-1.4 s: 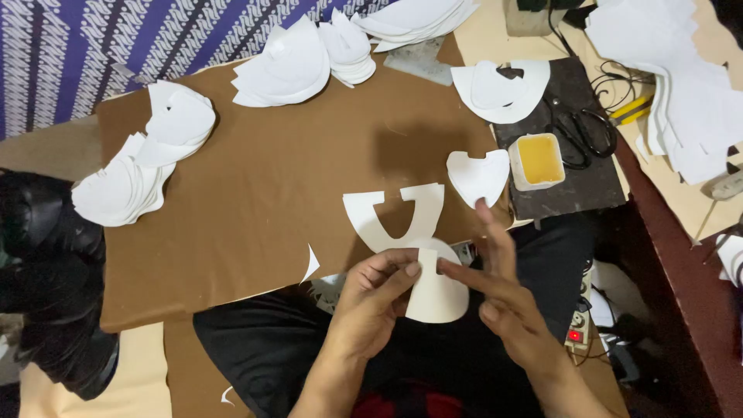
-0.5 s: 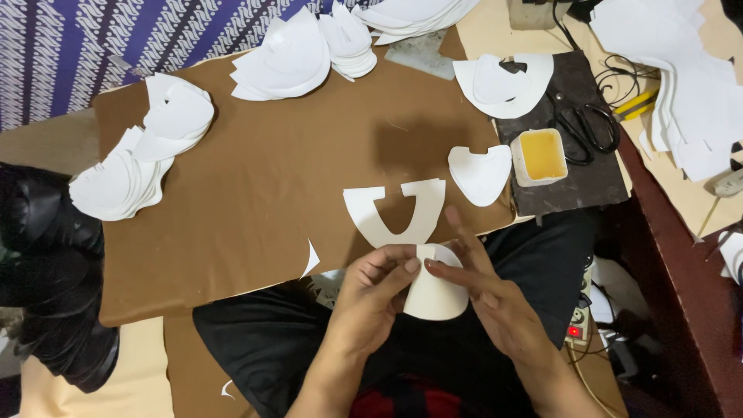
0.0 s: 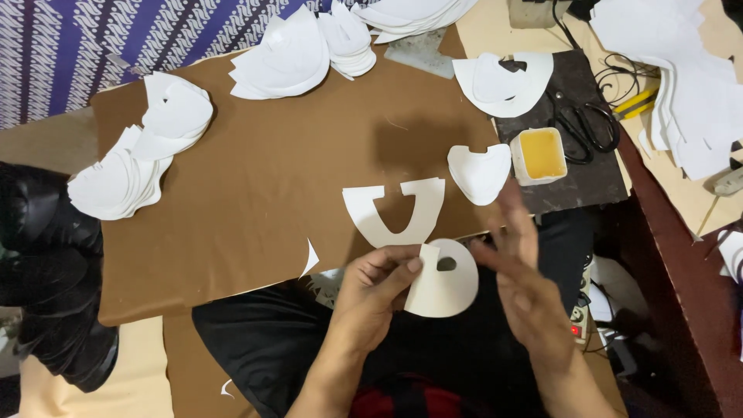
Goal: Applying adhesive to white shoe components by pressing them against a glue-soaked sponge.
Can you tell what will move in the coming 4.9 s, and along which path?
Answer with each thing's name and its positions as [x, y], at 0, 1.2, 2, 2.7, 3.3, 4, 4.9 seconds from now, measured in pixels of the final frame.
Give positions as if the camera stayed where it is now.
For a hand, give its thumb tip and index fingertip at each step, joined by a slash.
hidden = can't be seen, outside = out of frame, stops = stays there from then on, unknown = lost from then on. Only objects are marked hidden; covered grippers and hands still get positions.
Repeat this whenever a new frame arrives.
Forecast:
white U-shaped shoe piece: [441, 288] [427, 285] [424, 277] [411, 276] [418, 273] [416, 267] [423, 278]
left hand: [418, 262]/[427, 251] [417, 254]/[424, 242] [412, 261]/[425, 251] [393, 248]/[405, 240] [413, 268]/[418, 244] [413, 274]/[418, 249] [421, 288]/[428, 263]
right hand: [514, 295]/[476, 251] [445, 298]/[438, 249] [445, 281]/[426, 244] [448, 302]/[437, 269] [435, 290]/[421, 240] [435, 296]/[435, 245] [433, 302]/[430, 257]

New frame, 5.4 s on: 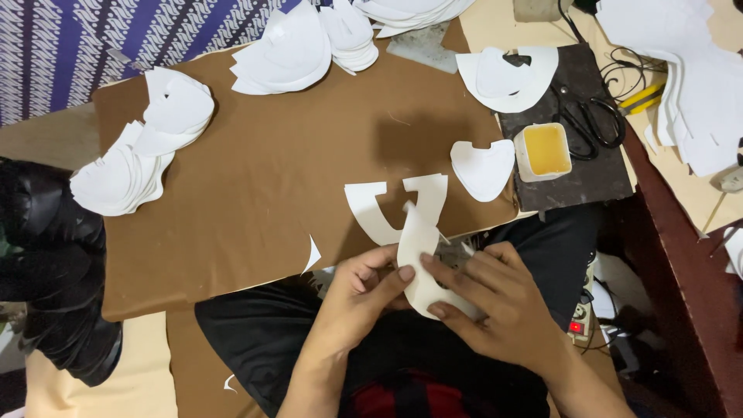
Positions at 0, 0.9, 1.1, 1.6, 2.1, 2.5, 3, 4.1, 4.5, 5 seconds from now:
white U-shaped shoe piece: [420, 269] [416, 265] [414, 263] [414, 259] [382, 240] [380, 247] [384, 252] [402, 259] [405, 261] [407, 266]
left hand: [413, 271]/[426, 252] [410, 268]/[425, 268] [409, 264]/[428, 264] [411, 269]/[422, 254] [385, 256]/[377, 232] [378, 261]/[378, 235] [383, 268]/[385, 237] [398, 261]/[405, 228] [406, 272]/[412, 247] [406, 272]/[415, 244]
right hand: [429, 303]/[424, 259] [430, 303]/[424, 271] [427, 307]/[419, 265] [424, 301]/[422, 264] [500, 223]/[527, 167] [529, 168]/[541, 148] [558, 179]/[566, 172] [466, 323]/[421, 285] [441, 301]/[417, 262] [447, 309]/[417, 260]

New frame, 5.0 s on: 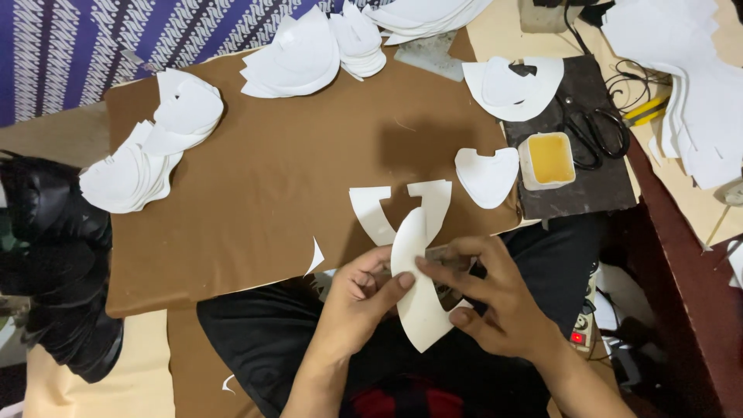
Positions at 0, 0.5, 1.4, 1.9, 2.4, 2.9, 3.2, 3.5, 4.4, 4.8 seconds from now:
white U-shaped shoe piece: [413, 269] [411, 263] [401, 251] [404, 242] [408, 258] [414, 255] [410, 258] [404, 266] [388, 202] [331, 145]
left hand: [412, 276]/[421, 248] [417, 287]/[423, 255] [402, 269]/[412, 245] [406, 274]/[407, 267] [396, 276]/[413, 261] [402, 277]/[417, 258] [398, 277]/[414, 260] [390, 286]/[399, 270] [351, 200]/[363, 197] [311, 143]/[295, 141]
right hand: [453, 313]/[423, 263] [435, 298]/[430, 257] [454, 311]/[436, 283] [427, 287]/[430, 254] [430, 336]/[414, 287] [449, 347]/[416, 292] [480, 360]/[433, 297] [496, 355]/[451, 303] [429, 184]/[470, 118] [369, 112]/[407, 61]

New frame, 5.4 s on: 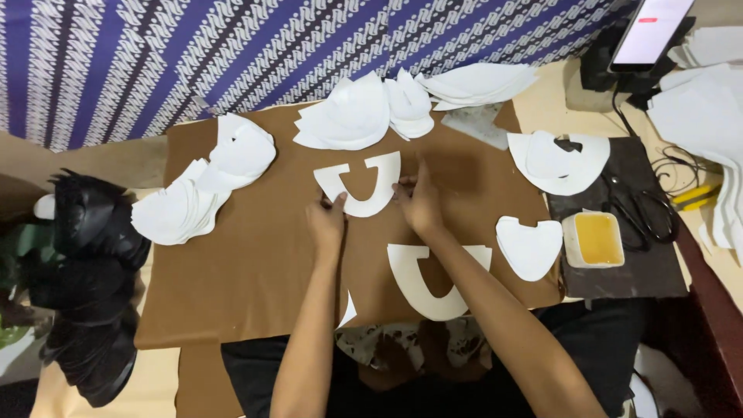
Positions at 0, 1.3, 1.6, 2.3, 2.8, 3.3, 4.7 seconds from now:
white U-shaped shoe piece: [439, 308] [445, 309] [447, 331] [466, 380] [508, 408] [512, 401] [485, 380]
left hand: [344, 194]/[331, 191] [413, 270]/[413, 271] [420, 296]/[413, 288] [442, 327]/[444, 316] [469, 356]/[469, 341] [473, 362]/[474, 344] [456, 342]/[470, 328]
right hand: [396, 185]/[420, 157] [590, 281]/[598, 272] [593, 284]/[613, 261] [604, 295]/[623, 307] [534, 415]/[488, 351] outside/[500, 339] [505, 381]/[486, 336]

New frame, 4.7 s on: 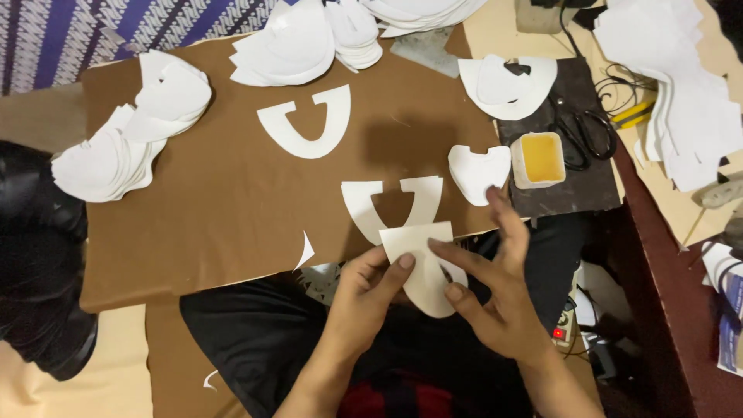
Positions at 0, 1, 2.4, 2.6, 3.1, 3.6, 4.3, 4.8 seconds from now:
white U-shaped shoe piece: [423, 269] [420, 267] [417, 266] [410, 267] [416, 261] [422, 255] [415, 258] [418, 249]
left hand: [409, 258]/[422, 246] [415, 273]/[418, 257] [407, 269]/[418, 252] [403, 263]/[414, 246] [410, 264]/[428, 256] [422, 271]/[429, 266] [409, 254]/[422, 260] [416, 266]/[420, 251]
right hand: [452, 284]/[434, 246] [432, 288]/[441, 245] [437, 302]/[420, 272] [437, 307]/[422, 282] [430, 299]/[424, 270] [431, 287]/[434, 256] [422, 298]/[425, 270] [424, 291]/[432, 268]

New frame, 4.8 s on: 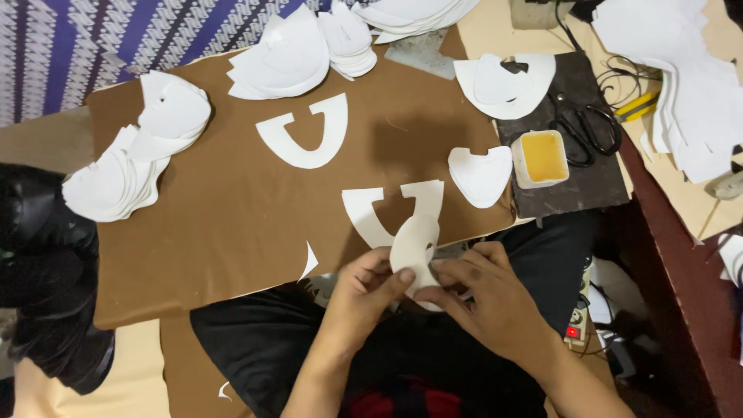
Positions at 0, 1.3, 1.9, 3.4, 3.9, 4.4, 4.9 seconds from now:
white U-shaped shoe piece: [414, 255] [387, 249] [411, 252] [394, 254] [387, 246] stops
left hand: [413, 273]/[417, 257] [383, 251]/[385, 231] [407, 253]/[414, 232] [397, 259]/[407, 235] [395, 265]/[401, 229] [400, 270]/[408, 228] [397, 265]/[410, 241]
right hand: [423, 298]/[430, 274] [550, 195]/[568, 179] [462, 272]/[420, 232] [417, 300]/[408, 259] [417, 299]/[404, 268] [424, 281]/[415, 267] [422, 305]/[409, 263]

